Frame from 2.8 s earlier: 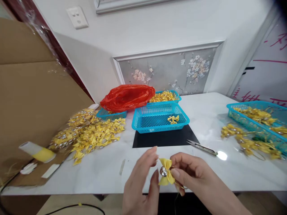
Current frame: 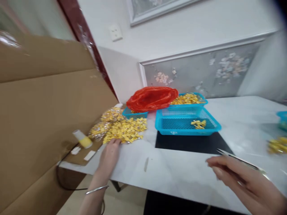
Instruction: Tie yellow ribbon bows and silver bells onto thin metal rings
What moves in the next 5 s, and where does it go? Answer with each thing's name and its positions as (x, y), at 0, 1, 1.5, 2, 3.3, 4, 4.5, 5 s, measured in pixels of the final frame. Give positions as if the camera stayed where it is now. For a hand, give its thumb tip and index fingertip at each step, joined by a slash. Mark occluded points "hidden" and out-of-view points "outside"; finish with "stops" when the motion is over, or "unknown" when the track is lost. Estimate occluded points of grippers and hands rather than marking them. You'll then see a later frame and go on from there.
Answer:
thin gold thread: hidden hidden hidden (209, 166) (181, 164) (179, 170) (178, 174) hidden
left hand: (123, 145)/(122, 139) (119, 150)/(117, 144) (92, 163)/(86, 157) (120, 146)/(122, 139) (167, 161)/(165, 172) (181, 172)/(185, 174) (173, 171)/(168, 178) (176, 177)/(160, 177)

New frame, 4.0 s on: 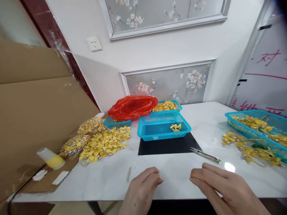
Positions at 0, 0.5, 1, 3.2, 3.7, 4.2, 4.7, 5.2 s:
yellow bow with silver bell on ring: hidden hidden hidden (191, 131) (186, 164) (184, 166) (180, 169) (182, 167)
left hand: (160, 178)/(163, 179) (153, 178)/(148, 186) (151, 182)/(138, 187) (192, 122)/(190, 130) (189, 152)/(193, 160) (185, 174)/(180, 169) (182, 168)/(181, 173) (179, 171)/(175, 158)
right hand: (195, 179)/(192, 189) (196, 183)/(193, 192) (203, 177)/(197, 181) unknown

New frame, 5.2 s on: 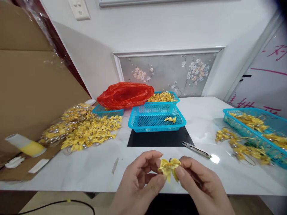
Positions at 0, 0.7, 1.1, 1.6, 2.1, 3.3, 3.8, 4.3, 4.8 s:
yellow bow with silver bell on ring: (170, 167) (157, 172) (155, 173) (159, 172) (164, 173) (158, 166) (157, 169) (146, 163) (148, 161)
thin gold thread: hidden (173, 166) hidden hidden hidden hidden (166, 165) hidden hidden
left hand: (165, 173)/(163, 156) (163, 171)/(163, 159) (167, 172)/(165, 168) (153, 169)/(151, 160) (161, 176)/(167, 171) (161, 168)/(154, 160) (156, 171)/(153, 161) (147, 172)/(147, 158) (145, 170)/(148, 157)
right hand: (176, 165)/(176, 179) (178, 176)/(172, 173) (168, 167)/(159, 166) (172, 169)/(169, 179) (176, 171)/(173, 173) (184, 166)/(175, 164) (174, 167)/(169, 170) (173, 167)/(161, 166) (173, 166)/(161, 166)

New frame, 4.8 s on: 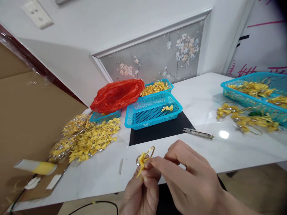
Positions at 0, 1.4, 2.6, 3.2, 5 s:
yellow bow with silver bell on ring: (143, 161) (159, 170) (163, 175) (165, 177) (167, 188)
left hand: (147, 167)/(146, 156) (157, 169)/(157, 168) (158, 173)/(161, 174) (161, 174)/(162, 177) (170, 198)/(166, 190)
right hand: (163, 164)/(153, 166) (174, 163)/(159, 171) (179, 168)/(161, 176) (179, 171)/(164, 180) (180, 179)/(174, 191)

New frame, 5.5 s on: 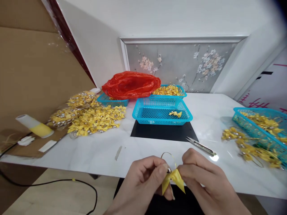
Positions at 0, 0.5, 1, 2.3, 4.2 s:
yellow bow with silver bell on ring: (172, 177) (172, 170) (172, 173) (161, 164) (163, 167)
left hand: (169, 163)/(174, 183) (171, 162)/(172, 168) (176, 174)/(172, 172) (163, 171)/(172, 165) (166, 173)/(168, 163)
right hand: (183, 171)/(179, 183) (183, 171)/(176, 179) (184, 172)/(175, 177) (172, 172)/(162, 172) (199, 176)/(180, 176)

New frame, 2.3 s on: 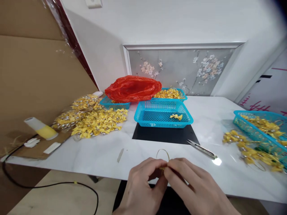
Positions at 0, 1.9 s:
right hand: (174, 173)/(164, 174) (200, 177)/(181, 177)

